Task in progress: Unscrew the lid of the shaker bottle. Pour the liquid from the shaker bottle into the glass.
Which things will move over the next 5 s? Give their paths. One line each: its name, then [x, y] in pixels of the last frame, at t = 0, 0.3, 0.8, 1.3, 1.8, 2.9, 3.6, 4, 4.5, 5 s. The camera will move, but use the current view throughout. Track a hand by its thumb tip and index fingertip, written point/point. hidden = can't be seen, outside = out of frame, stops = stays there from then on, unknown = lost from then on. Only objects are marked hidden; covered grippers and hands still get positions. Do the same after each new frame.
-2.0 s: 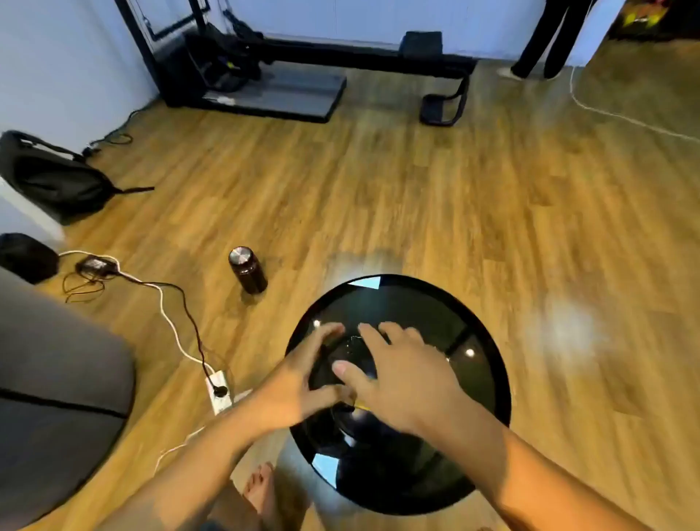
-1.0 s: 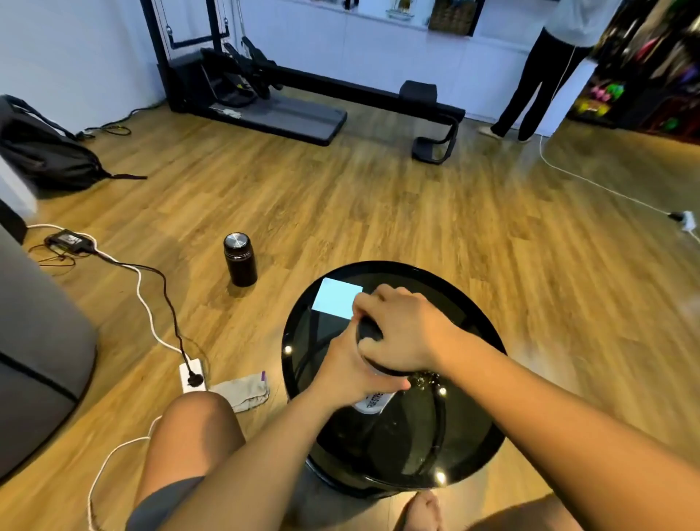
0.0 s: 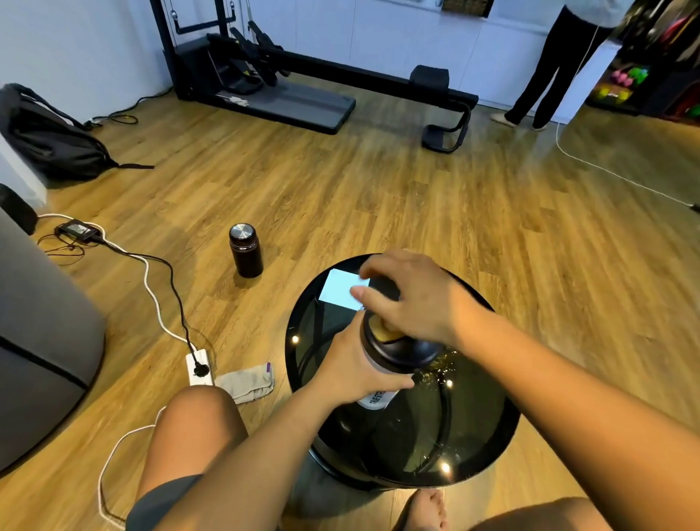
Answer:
translucent plastic shaker bottle: [382, 374] [380, 379] [383, 373] [391, 361] [405, 366] [448, 337] [417, 314] [411, 312] [408, 307] [406, 301]
black shaker lid with gold flip cap: [400, 331] [400, 337] [400, 332] [418, 311] [505, 396] [494, 409] stops
left hand: [412, 379]/[387, 316] [404, 381]/[386, 324] [409, 382]/[389, 324] [410, 381]/[388, 314] [408, 392]/[379, 313] [440, 361]/[447, 299] [427, 354]/[433, 292] [423, 353]/[431, 288] [418, 349]/[431, 283] [414, 346]/[431, 279]
right hand: [349, 287]/[356, 285] [328, 341]/[346, 341] [346, 310]/[361, 297] [411, 352]/[393, 259] [512, 381]/[502, 370] [510, 391]/[479, 384] [510, 392]/[478, 385] [511, 391]/[478, 385] [508, 390]/[480, 385] [509, 391]/[484, 387]

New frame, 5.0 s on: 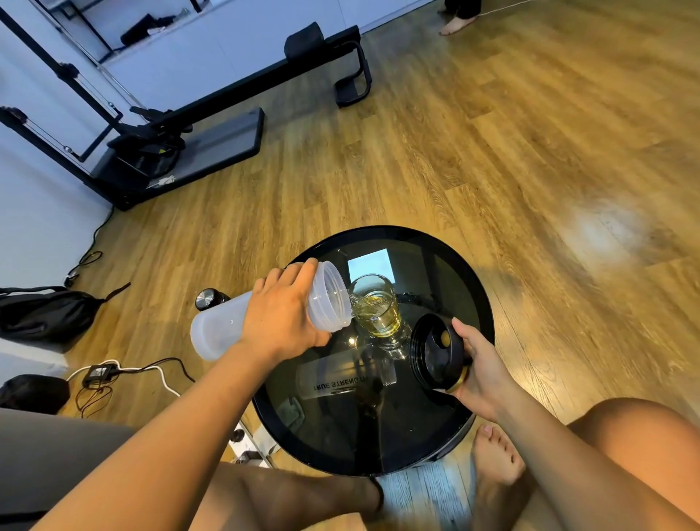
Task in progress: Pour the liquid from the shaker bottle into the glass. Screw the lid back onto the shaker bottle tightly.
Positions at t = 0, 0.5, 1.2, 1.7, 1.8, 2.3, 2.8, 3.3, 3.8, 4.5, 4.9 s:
translucent plastic shaker bottle: [270, 312] [267, 307] [261, 295] [267, 268] [272, 262] [273, 263] [273, 279] [299, 350] [279, 376] [283, 388] [284, 384]
black shaker lid with gold flip cap: [440, 353] [440, 353] [439, 353] [440, 352] [441, 351] [441, 351] [441, 352] [443, 363] [435, 378] [235, 359] [219, 351]
left hand: [327, 338]/[311, 265] [324, 334]/[310, 260] [318, 329]/[316, 257] [319, 315]/[339, 254] [320, 310]/[342, 255] [326, 313]/[345, 253] [329, 314]/[332, 245] [329, 360]/[269, 305] [308, 391]/[253, 335] [313, 392]/[259, 332] [311, 394]/[266, 334]
right hand: [446, 325]/[428, 331] [447, 325]/[427, 331] [446, 324]/[427, 330] [448, 325]/[429, 328] [449, 325]/[429, 328] [449, 324]/[428, 329] [448, 326]/[427, 328] [450, 333]/[432, 340] [431, 348]/[423, 355] [229, 405]/[205, 321] [217, 379]/[189, 305]

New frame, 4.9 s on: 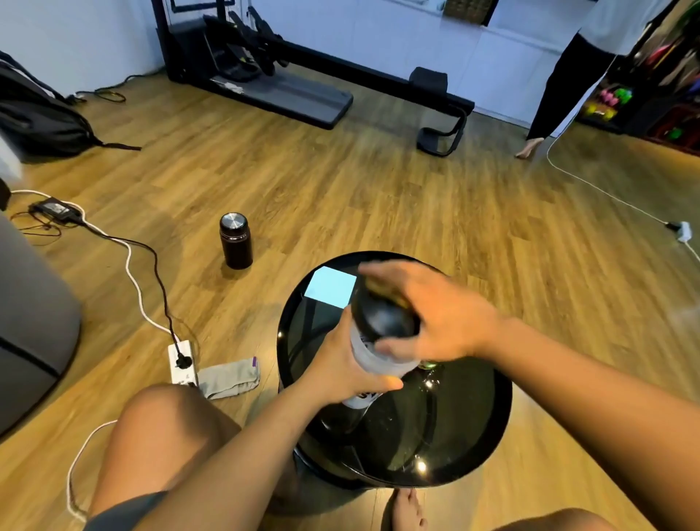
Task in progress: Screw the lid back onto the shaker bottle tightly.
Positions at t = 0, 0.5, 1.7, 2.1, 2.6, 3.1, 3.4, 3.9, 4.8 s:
black shaker lid with gold flip cap: [386, 309] [391, 323] [382, 326] [383, 335] [389, 325] [389, 337] [393, 333] [393, 331] [384, 333]
right hand: [381, 332]/[372, 254] [376, 357]/[375, 275] [370, 357]/[357, 278] [377, 371]/[349, 304] [348, 325]/[386, 279] [364, 324]/[377, 307] [369, 309]/[386, 287] [361, 302]/[376, 286] [354, 334]/[360, 296]

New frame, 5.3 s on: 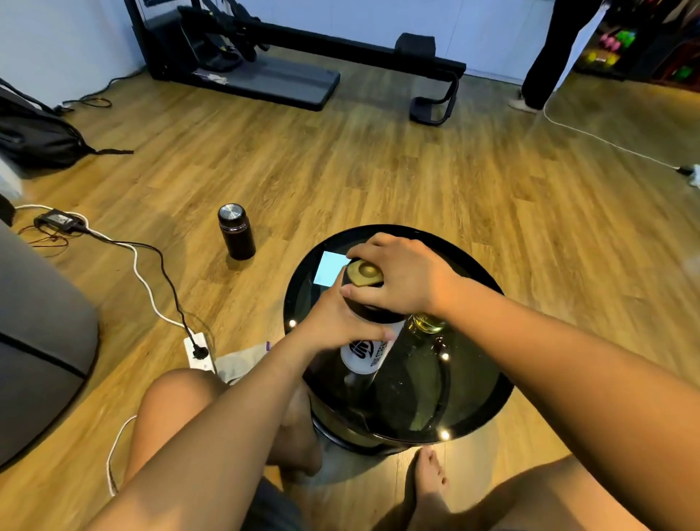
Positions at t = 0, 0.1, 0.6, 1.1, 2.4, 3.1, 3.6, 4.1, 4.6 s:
left hand: [394, 333]/[380, 281] [394, 325]/[382, 283] [402, 320]/[389, 274] [397, 327]/[380, 284] [394, 339]/[381, 293] [395, 337]/[381, 291] [403, 334]/[383, 292] [394, 337]/[370, 271] [397, 336]/[372, 278]
right hand: [340, 285]/[349, 255] [339, 275]/[349, 249] [349, 268]/[356, 244] [340, 273]/[352, 245] [343, 290]/[354, 259] [344, 283]/[354, 252] [344, 277]/[358, 249] [349, 294]/[352, 243] [353, 291]/[359, 257]

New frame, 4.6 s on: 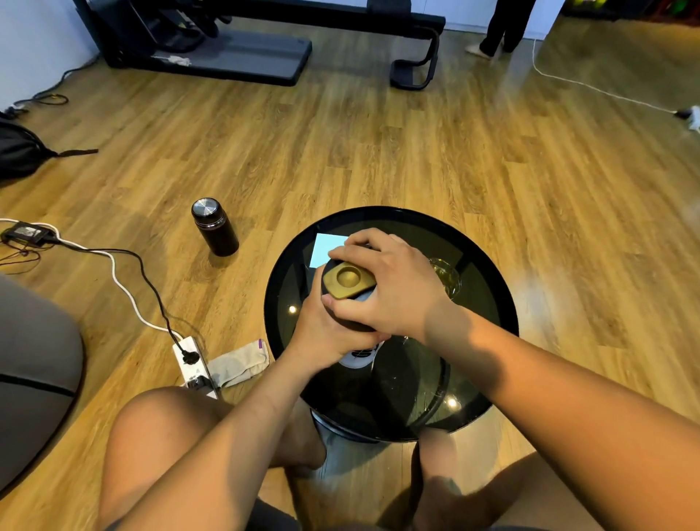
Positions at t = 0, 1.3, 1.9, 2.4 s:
left hand: [382, 335]/[351, 272] [394, 329]/[351, 277] [398, 327]/[348, 280] [395, 337]/[347, 268]
right hand: [323, 297]/[331, 254] [315, 280]/[329, 250] [318, 276]/[333, 246] [307, 289]/[332, 235]

